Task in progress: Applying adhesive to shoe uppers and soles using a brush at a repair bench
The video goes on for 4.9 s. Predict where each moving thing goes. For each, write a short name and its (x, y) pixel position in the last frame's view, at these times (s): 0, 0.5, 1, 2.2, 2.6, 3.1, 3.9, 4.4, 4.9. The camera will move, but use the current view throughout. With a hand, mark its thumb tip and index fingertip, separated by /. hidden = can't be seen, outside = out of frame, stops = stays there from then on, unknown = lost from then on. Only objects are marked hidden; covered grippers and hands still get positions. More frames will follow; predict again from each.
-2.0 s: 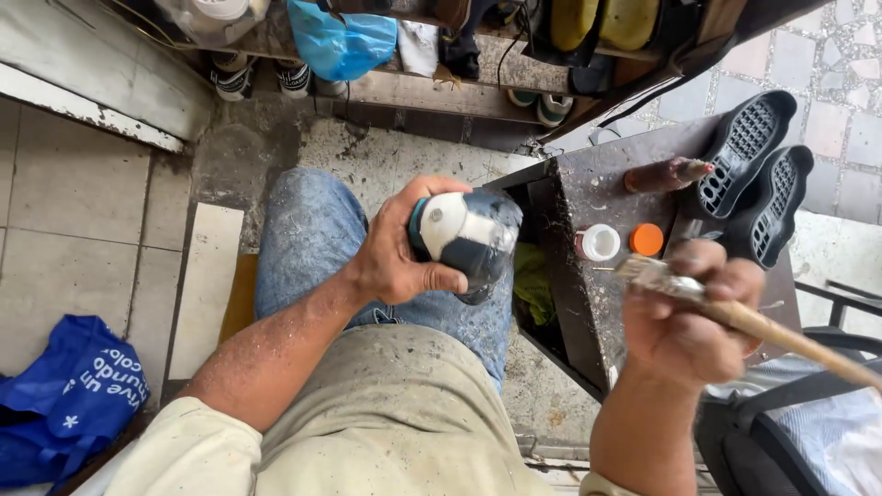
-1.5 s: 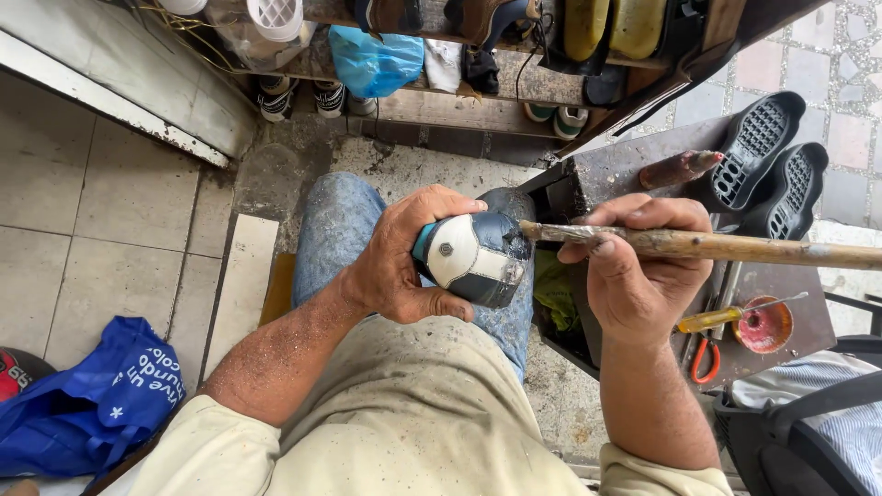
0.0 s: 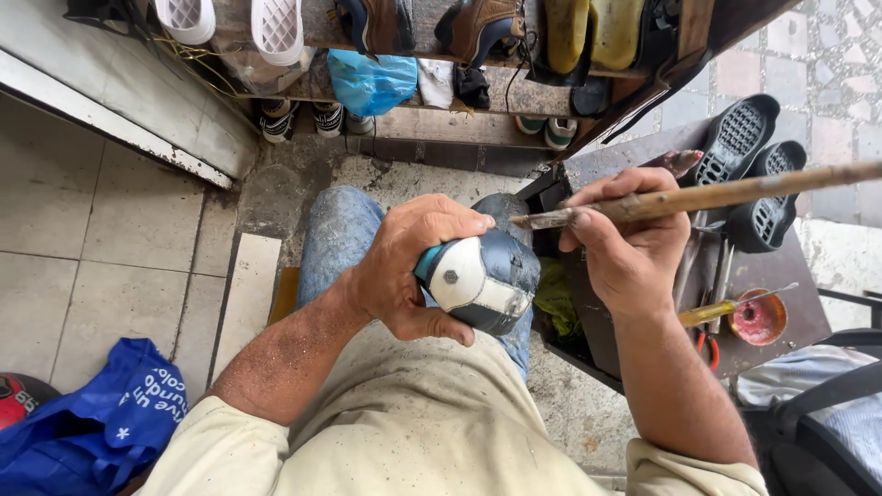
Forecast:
navy shoe with pink printed underside: (482, 280) (476, 283) (478, 266) (484, 251) (490, 247) (486, 247) (464, 247) (460, 241) (467, 236)
long wooden glue brush: (696, 197) (681, 353) (688, 304) (750, 287) (741, 303) (743, 270) (695, 264) (673, 272) (687, 252)
left hand: (468, 342)/(481, 233) (461, 341)/(476, 238) (474, 322)/(479, 219) (526, 192)/(490, 174) (528, 189)/(495, 173) (510, 219)/(494, 188) (424, 180)/(445, 141) (445, 229)/(455, 160) (472, 235)/(464, 177)
right hand: (580, 215)/(615, 193) (569, 347)/(600, 343) (583, 310)/(621, 297) (602, 259)/(626, 273) (578, 275)/(591, 288) (590, 258)/(625, 269) (540, 234)/(567, 239) (531, 280)/(551, 281) (534, 270)/(570, 259)

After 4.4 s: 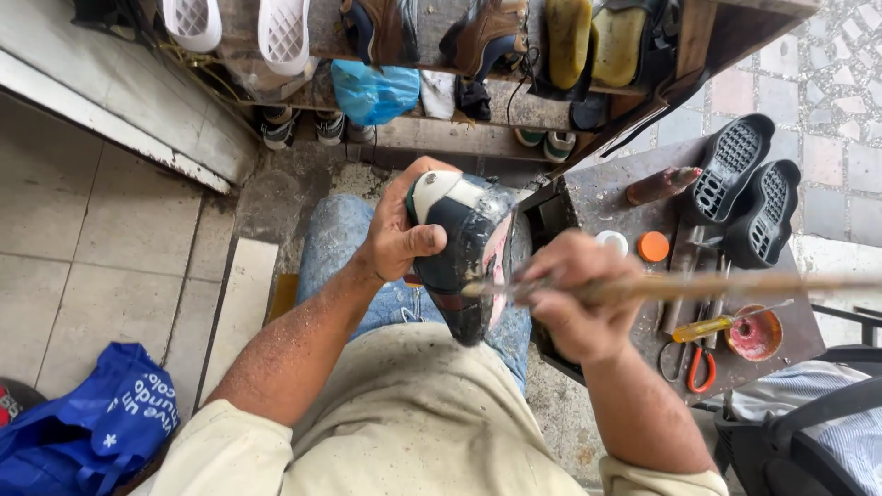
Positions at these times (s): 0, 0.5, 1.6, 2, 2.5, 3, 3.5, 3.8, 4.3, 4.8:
navy shoe with pink printed underside: (462, 252) (468, 248) (409, 302) (412, 313) (417, 309) (535, 275) (568, 282) (556, 258) (511, 277) (487, 283)
long wooden glue brush: (673, 285) (686, 266) (758, 258) (755, 269) (701, 302) (691, 311) (708, 303) (761, 275) (762, 256) (793, 224)
left hand: (446, 240)/(456, 172) (474, 246)/(466, 189) (354, 221)/(400, 230) (371, 253)/(396, 248) (379, 240)/(407, 240) (529, 201)/(547, 214) (573, 213)/(578, 226) (597, 196)/(577, 202) (538, 237)/(513, 198) (511, 264)/(483, 201)
right hand: (532, 292)/(552, 293) (535, 282)/(571, 272) (633, 250)/(640, 241) (637, 245)/(646, 243) (653, 263)/(656, 265) (671, 265)/(661, 266) (660, 267)/(667, 269) (718, 263)/(719, 259) (651, 244)/(684, 237) (653, 218)/(697, 208)

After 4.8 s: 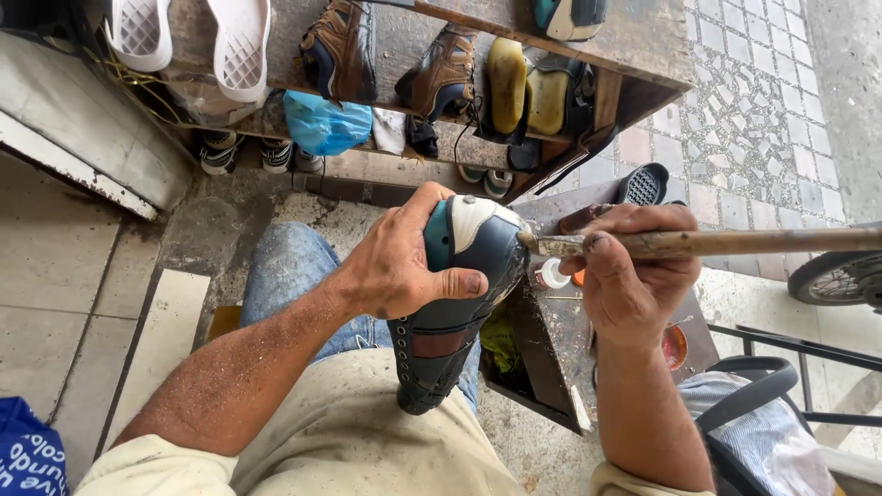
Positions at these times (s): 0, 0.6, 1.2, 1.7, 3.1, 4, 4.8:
navy shoe with pink printed underside: (458, 296) (463, 295) (453, 290) (461, 294) (454, 300) (437, 262) (442, 261)
long wooden glue brush: (700, 242) (677, 313) (630, 342) (656, 255) (605, 315) (603, 293) (587, 287)
left hand: (481, 277)/(452, 223) (498, 259)/(451, 219) (475, 229)/(443, 206) (484, 261)/(458, 214) (468, 231)/(430, 185) (422, 203)/(419, 194) (417, 292)/(400, 246)
right hand: (598, 238)/(630, 231) (579, 289)/(633, 283) (529, 318)/(566, 311) (570, 260)/(609, 240) (529, 318)/(535, 316) (528, 316)/(535, 298) (491, 261)/(504, 258)

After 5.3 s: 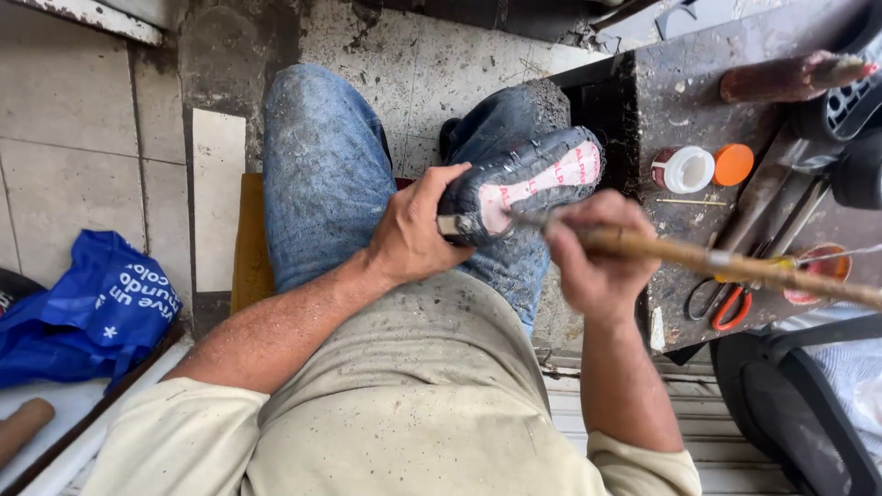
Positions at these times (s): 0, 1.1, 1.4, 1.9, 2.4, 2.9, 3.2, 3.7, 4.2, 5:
navy shoe with pink printed underside: (521, 183) (523, 196) (519, 195) (483, 189) (483, 192) (493, 196) stops
long wooden glue brush: (696, 256) (711, 219) (766, 250) outside outside (800, 283) (754, 242) (797, 223) (785, 217) (720, 249)
left hand: (474, 234)/(466, 169) (470, 255)/(475, 183) (463, 244)/(464, 178) (432, 242)/(413, 166) (435, 248)/(413, 170) (437, 246)/(419, 171) (424, 246)/(412, 185) (425, 248)/(413, 187) (436, 245)/(425, 187) (426, 250)/(417, 184)
right hand: (550, 223)/(572, 228) (588, 186)/(608, 188) (602, 189)/(614, 194) (734, 205)/(764, 208) (722, 180)/(747, 173) (752, 216)/(752, 231) (625, 186)/(643, 185) (638, 171)/(653, 176) (639, 164)/(650, 167) (559, 211)/(580, 215)

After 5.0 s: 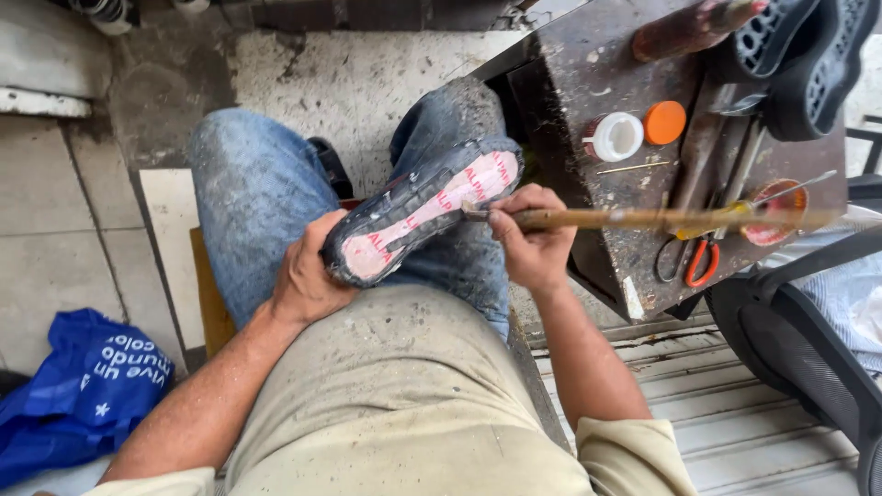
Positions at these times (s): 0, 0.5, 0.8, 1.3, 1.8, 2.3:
navy shoe with pink printed underside: (423, 211) (427, 217) (427, 222) (435, 232) (440, 236) (439, 228)
long wooden glue brush: (650, 218) (578, 236) (641, 248) (620, 229) (654, 310) (683, 372)
left hand: (369, 275)/(341, 213) (380, 277)/(360, 220) (385, 280)/(379, 222) (407, 290)/(403, 226) (406, 283)/(416, 223) (401, 267)/(412, 208)
right hand: (489, 210)/(510, 210) (500, 199)/(509, 209) (488, 213)/(505, 218) (445, 251)/(477, 231) (474, 281)/(483, 287) (485, 292)/(485, 308)

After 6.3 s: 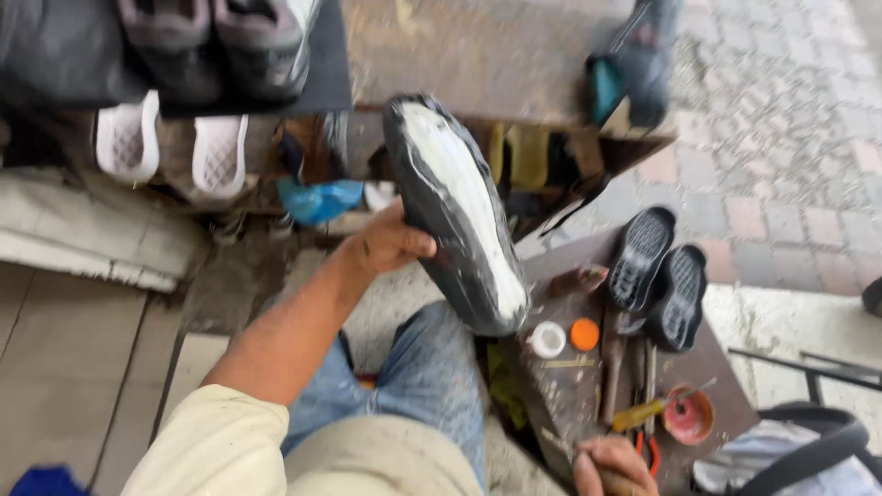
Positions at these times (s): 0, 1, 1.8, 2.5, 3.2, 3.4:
long wooden glue brush: (593, 466) (598, 333) (613, 388) (663, 400) (665, 387) (642, 389)
navy shoe with white underside: (455, 214) (382, 416) (342, 341) (350, 318) (319, 326) (331, 330)
left hand: (445, 254)/(454, 213) (318, 418)/(364, 353) (300, 352)/(363, 319) (314, 324)/(368, 304) (291, 323)/(298, 290) (309, 321)/(307, 290)
right hand: (576, 469)/(587, 471) (466, 389)/(481, 346) (586, 387)/(571, 396) (574, 352)/(581, 347) (592, 349)/(601, 353) (595, 352)/(594, 359)

